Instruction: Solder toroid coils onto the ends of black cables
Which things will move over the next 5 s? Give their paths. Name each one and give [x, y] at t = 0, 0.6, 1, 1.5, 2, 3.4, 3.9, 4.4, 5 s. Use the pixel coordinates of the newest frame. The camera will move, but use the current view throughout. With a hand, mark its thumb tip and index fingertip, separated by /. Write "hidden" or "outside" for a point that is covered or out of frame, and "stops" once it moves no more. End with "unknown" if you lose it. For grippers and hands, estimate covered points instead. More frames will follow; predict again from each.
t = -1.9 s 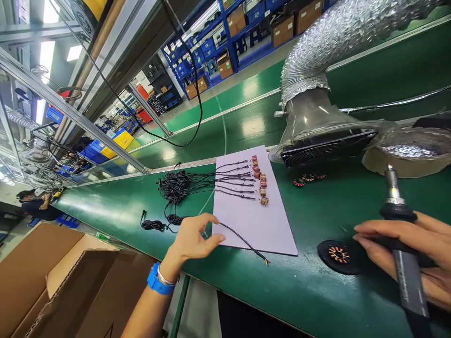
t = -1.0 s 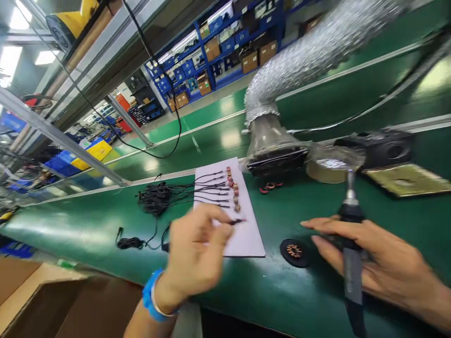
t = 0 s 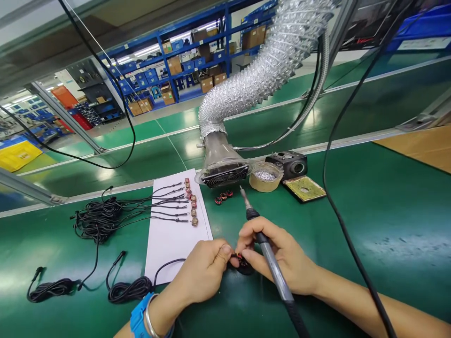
soldering iron: [266, 248] [273, 247] [270, 256] [271, 253] [272, 265] [287, 267] [330, 280] [325, 280] [320, 295]
bundled black cable: [131, 290] [131, 290] [133, 287] [132, 289] [133, 288] [136, 287] [138, 286] stops
thin solder wire: [171, 143] [171, 143] [171, 143] [171, 143] [171, 143] [161, 158] [165, 168] [166, 171] [168, 172]
left hand: [232, 244]/[236, 269] [230, 243]/[232, 257] [231, 244]/[237, 253] [239, 251]/[233, 263] [241, 257]/[234, 267] [233, 257]/[234, 266] stops
right hand: [245, 252]/[243, 238] [243, 244]/[250, 232] [244, 254]/[250, 252] [248, 253]/[249, 240] [253, 258]/[247, 257] [266, 256]/[250, 245] [294, 266]/[283, 259] [290, 267]/[280, 260] [289, 283]/[274, 267]

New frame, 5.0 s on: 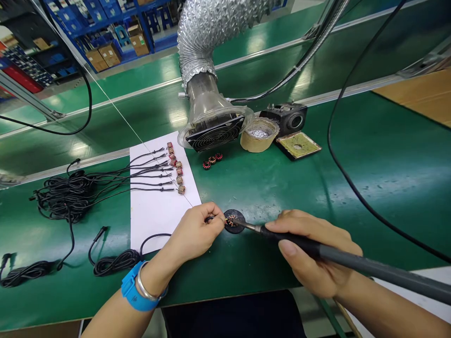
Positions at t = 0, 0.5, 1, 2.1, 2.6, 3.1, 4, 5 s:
soldering iron: [317, 250] [320, 266] [318, 265] [323, 244] [261, 204] [247, 210] [261, 223] [303, 231]
bundled black cable: [118, 263] [118, 263] [118, 262] [119, 262] [126, 260] [129, 258] [125, 260] [118, 264]
thin solder wire: [129, 125] [130, 125] [131, 125] [128, 125] [135, 121] [140, 126] [137, 111] [119, 114]
left hand: [222, 219]/[223, 227] [222, 220]/[223, 227] [222, 220]/[223, 228] [222, 216]/[222, 227] [222, 205]/[221, 223] [219, 204]/[220, 223] [225, 217]/[224, 229] [222, 224]/[224, 235]
right hand: [281, 240]/[268, 228] [289, 254]/[272, 240] [285, 254]/[269, 243] [286, 234]/[285, 207] [241, 201]/[238, 199] [238, 211]/[228, 205] [243, 215]/[235, 215] [271, 216]/[262, 201]

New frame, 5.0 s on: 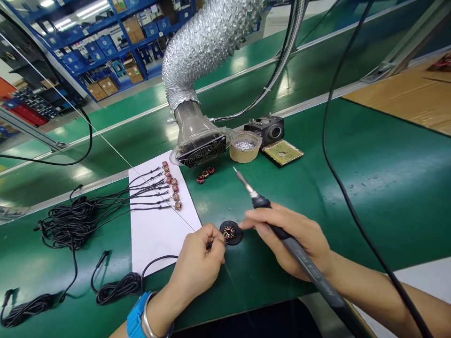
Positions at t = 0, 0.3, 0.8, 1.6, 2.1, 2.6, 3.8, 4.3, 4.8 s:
soldering iron: [286, 238] [314, 252] [322, 264] [313, 269] [321, 282] [322, 280] [254, 229] [245, 252] [302, 257]
thin solder wire: [116, 152] [117, 155] [116, 158] [121, 160] [121, 161] [122, 163] [121, 159] stops
right hand: [260, 226]/[246, 213] [281, 245]/[262, 225] [292, 260]/[275, 248] [284, 265]/[267, 256] [290, 275]/[268, 263] [290, 272]/[269, 259] [235, 236]/[230, 226] [237, 242]/[220, 244] [270, 245]/[257, 225]

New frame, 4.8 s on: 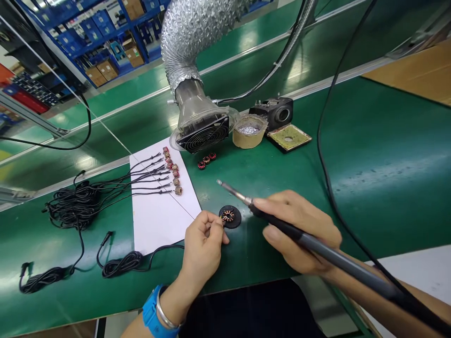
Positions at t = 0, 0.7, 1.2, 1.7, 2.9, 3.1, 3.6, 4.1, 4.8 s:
soldering iron: [300, 236] [316, 236] [318, 246] [319, 246] [248, 207] [245, 210] [251, 218] [250, 221] [250, 225]
thin solder wire: [118, 140] [120, 145] [121, 145] [122, 145] [132, 117] [126, 126] [124, 127] [128, 124] [117, 134]
left hand: [220, 218]/[223, 229] [223, 219]/[226, 229] [224, 221]/[226, 229] [223, 220]/[226, 229] [219, 206]/[221, 221] [221, 213]/[221, 231] [221, 215]/[222, 230] [220, 216]/[223, 228] [227, 214]/[226, 226]
right hand: [267, 226]/[255, 205] [283, 234]/[268, 224] [285, 243]/[267, 231] [286, 243]/[268, 232] [236, 208]/[226, 203] [235, 208]/[223, 207] [235, 213]/[224, 212] [235, 213]/[224, 214] [234, 219]/[222, 215]

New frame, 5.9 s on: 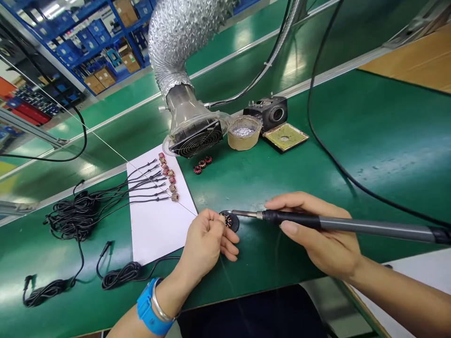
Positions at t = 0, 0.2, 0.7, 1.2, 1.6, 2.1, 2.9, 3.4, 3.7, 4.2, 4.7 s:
soldering iron: [317, 223] [313, 220] [315, 229] [320, 233] [323, 230] [291, 153] [256, 226] [224, 202] [224, 210] [233, 219] [230, 232]
bundled black cable: [123, 275] [126, 274] [129, 271] [130, 270] [126, 273] [122, 277] [119, 277] [91, 296] [100, 287] [105, 285] [109, 282]
copper-wound toroid coil: [228, 221] [228, 221] [228, 221] [228, 221] [228, 221] [228, 221] [229, 222] [207, 219] hidden hidden hidden
thin solder wire: [113, 149] [113, 152] [118, 153] [119, 153] [114, 151] [111, 147] [117, 133] [117, 123] stops
left hand: [228, 213]/[224, 225] [229, 213]/[223, 225] [230, 214]/[223, 225] [229, 214]/[223, 225] [227, 214]/[224, 226] [221, 225]/[219, 232] [222, 234]/[222, 219] [190, 230]/[186, 228] [191, 234]/[175, 231] [197, 234]/[201, 232] [199, 241]/[206, 236]
right hand: [279, 217]/[268, 208] [277, 218]/[270, 214] [281, 226]/[270, 222] [285, 230]/[269, 222] [287, 228]/[272, 218] [273, 146]/[266, 132] [235, 225]/[230, 221] [209, 236]/[197, 205] [204, 225]/[198, 212] [213, 227]/[203, 219] [213, 233]/[200, 234]

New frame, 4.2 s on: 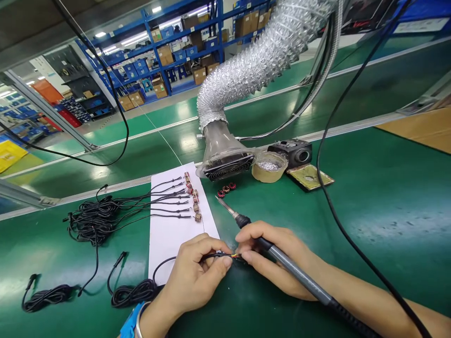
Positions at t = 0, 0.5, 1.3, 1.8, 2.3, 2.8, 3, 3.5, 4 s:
soldering iron: [271, 249] [268, 262] [265, 248] [262, 249] [264, 247] [266, 244] [266, 246] [268, 245] [272, 244]
left hand: [229, 258]/[230, 257] [229, 267]/[235, 263] [231, 265]/[235, 264] [231, 262]/[234, 260] [231, 263]/[235, 261] [228, 262]/[232, 259] [228, 263]/[233, 261] [228, 268]/[233, 266] [224, 266]/[228, 267]
right hand: [247, 254]/[239, 243] [248, 260]/[235, 258] [245, 263]/[233, 245] [250, 272]/[233, 252] [245, 264]/[233, 241] [255, 272]/[234, 238] [250, 267]/[233, 236] [248, 268]/[233, 236] [253, 266]/[235, 233]

